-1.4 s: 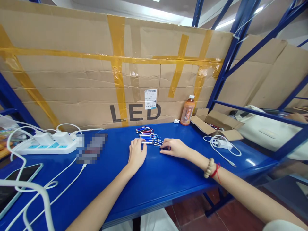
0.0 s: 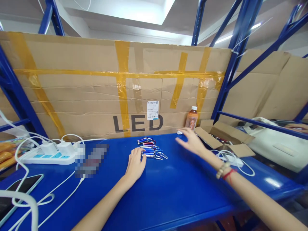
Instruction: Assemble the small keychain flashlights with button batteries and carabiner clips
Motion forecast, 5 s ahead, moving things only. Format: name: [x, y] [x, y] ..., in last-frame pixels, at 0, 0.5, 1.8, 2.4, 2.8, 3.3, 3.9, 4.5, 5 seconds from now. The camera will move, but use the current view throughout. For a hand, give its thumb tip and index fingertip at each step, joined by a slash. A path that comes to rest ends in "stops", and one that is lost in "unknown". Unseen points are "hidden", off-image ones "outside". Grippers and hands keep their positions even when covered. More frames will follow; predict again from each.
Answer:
small button battery: hidden hidden hidden [152, 154] [152, 146] [218, 133] hidden hidden hidden
silver keychain flashlight: [149, 156] [147, 156] [116, 165] stops
bunch of colored keychain flashlights: [148, 145] [144, 145] [119, 153] stops
left hand: [144, 154]/[147, 152] [130, 144]/[133, 143] [109, 135]/[115, 133] [105, 135]/[110, 132] [108, 137]/[112, 135] [110, 136]/[113, 134] [106, 136]/[111, 133] [125, 147]/[124, 144] [119, 138]/[120, 138]
right hand: [177, 139]/[177, 130] [140, 155]/[139, 138] [124, 147]/[124, 136] [155, 157]/[151, 155] [154, 146]/[153, 146] [215, 132]/[218, 133] [183, 126]/[184, 122] [119, 164]/[124, 148] [117, 171]/[119, 157]

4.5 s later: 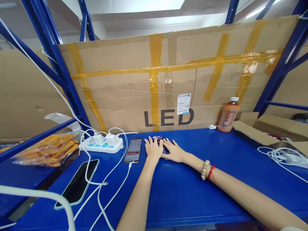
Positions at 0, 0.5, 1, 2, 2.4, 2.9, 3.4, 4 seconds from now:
silver keychain flashlight: [159, 156] [160, 156] [158, 160] [172, 150] [177, 146] [184, 143] [182, 149] [182, 149]
bunch of colored keychain flashlights: [159, 144] [161, 144] [161, 144] [170, 148] [162, 150] stops
left hand: [161, 140]/[158, 137] [155, 131]/[154, 131] [148, 129]/[153, 130] [165, 134]/[166, 136] [175, 141]/[174, 140] [164, 135]/[164, 134] [166, 136]/[166, 136] [166, 136]/[167, 136]
right hand: [159, 156]/[159, 141] [159, 161]/[157, 149] [159, 165]/[159, 160] [178, 139]/[174, 138] [174, 147]/[170, 142] [179, 143]/[176, 144] [177, 150]/[176, 151] [176, 151]/[177, 153]

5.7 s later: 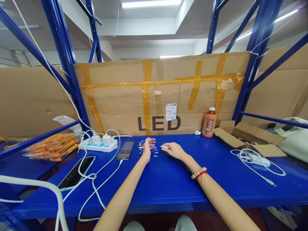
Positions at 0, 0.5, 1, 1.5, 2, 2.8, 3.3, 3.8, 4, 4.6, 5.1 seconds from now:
silver keychain flashlight: [165, 147] [165, 148] [165, 147] [165, 147] [165, 148] [169, 142] [169, 138] stops
blue keychain flashlight: hidden hidden hidden hidden hidden [150, 151] [153, 149] [156, 148] [156, 147] [157, 143] [159, 143]
left hand: [153, 137]/[154, 137] [153, 137]/[155, 138] [153, 137]/[155, 138] [153, 137]/[155, 138] [154, 138]/[155, 139] [151, 147]/[148, 148] [151, 147]/[149, 146] [160, 146]/[159, 145] [159, 144]/[159, 143] [158, 141]/[157, 139] [159, 144]/[159, 141]
right hand: [162, 148]/[163, 150] [161, 150]/[163, 153] [162, 148]/[161, 150] [162, 148]/[161, 150] [162, 148]/[162, 151] [171, 142]/[171, 140] [171, 137]/[171, 135] [167, 137]/[162, 136] [163, 139]/[158, 139] [158, 143]/[156, 145] [159, 144]/[158, 147]

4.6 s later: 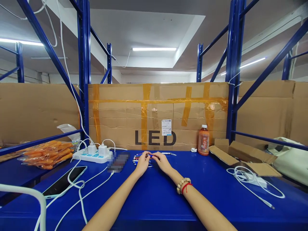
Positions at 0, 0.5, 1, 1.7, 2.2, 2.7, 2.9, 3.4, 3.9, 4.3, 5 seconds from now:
blue keychain flashlight: [151, 155] [153, 156] [162, 158] [161, 159] [163, 161] stops
left hand: [152, 153]/[152, 152] [153, 156]/[153, 153] [156, 155]/[159, 149] [152, 152]/[158, 154] [155, 153]/[158, 156] [157, 156]/[158, 156] stops
right hand: [151, 155]/[149, 157] [152, 156]/[152, 160] [158, 157]/[155, 160] [157, 159]/[155, 161] [158, 161]/[157, 162] [158, 161]/[157, 164] [158, 161]/[157, 165] [157, 162]/[156, 165] [157, 162]/[157, 166] stops

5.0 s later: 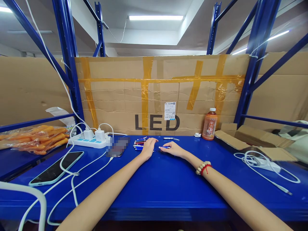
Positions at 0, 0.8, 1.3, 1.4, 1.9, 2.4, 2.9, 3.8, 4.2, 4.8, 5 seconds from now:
blue keychain flashlight: [165, 148] [165, 146] [165, 147] [165, 147] [164, 146] [162, 147] [170, 144] [168, 141] stops
blue keychain flashlight: hidden hidden hidden hidden hidden hidden hidden [151, 149] [160, 152] [158, 144] [159, 145]
left hand: [159, 139]/[159, 141] [159, 139]/[159, 140] [159, 139]/[159, 140] [159, 139]/[159, 140] [159, 139]/[159, 141] [159, 140]/[159, 141] [159, 147]/[159, 148] [149, 148]/[146, 144] [158, 152]/[157, 149] [158, 143]/[157, 145] [158, 142]/[157, 148]
right hand: [159, 148]/[159, 152] [159, 147]/[159, 151] [160, 148]/[160, 151] [160, 148]/[160, 152] [160, 147]/[160, 151] [161, 146]/[161, 150] [171, 145]/[169, 143] [173, 144]/[166, 141] [169, 140]/[165, 140] [162, 147]/[159, 147] [164, 150]/[159, 147]

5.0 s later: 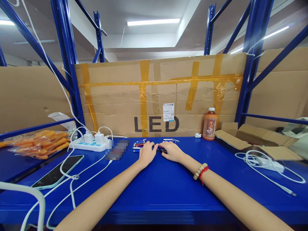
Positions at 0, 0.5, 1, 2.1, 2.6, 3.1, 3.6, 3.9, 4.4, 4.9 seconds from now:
blue keychain flashlight: [158, 147] [159, 146] [156, 143] [152, 139] [158, 142] [160, 148] [161, 150] stops
left hand: [157, 144]/[155, 149] [158, 142]/[156, 147] [153, 137]/[154, 146] [147, 135]/[149, 143] [157, 139]/[158, 145] [156, 140]/[156, 146] [154, 139]/[155, 143] stops
right hand: [163, 151]/[158, 148] [159, 149]/[156, 146] [159, 144]/[156, 141] [164, 142]/[160, 138] [158, 145]/[155, 141] [156, 148]/[158, 152] [157, 151]/[157, 152] [157, 150]/[157, 151] [157, 151]/[158, 152] [157, 152]/[161, 155]

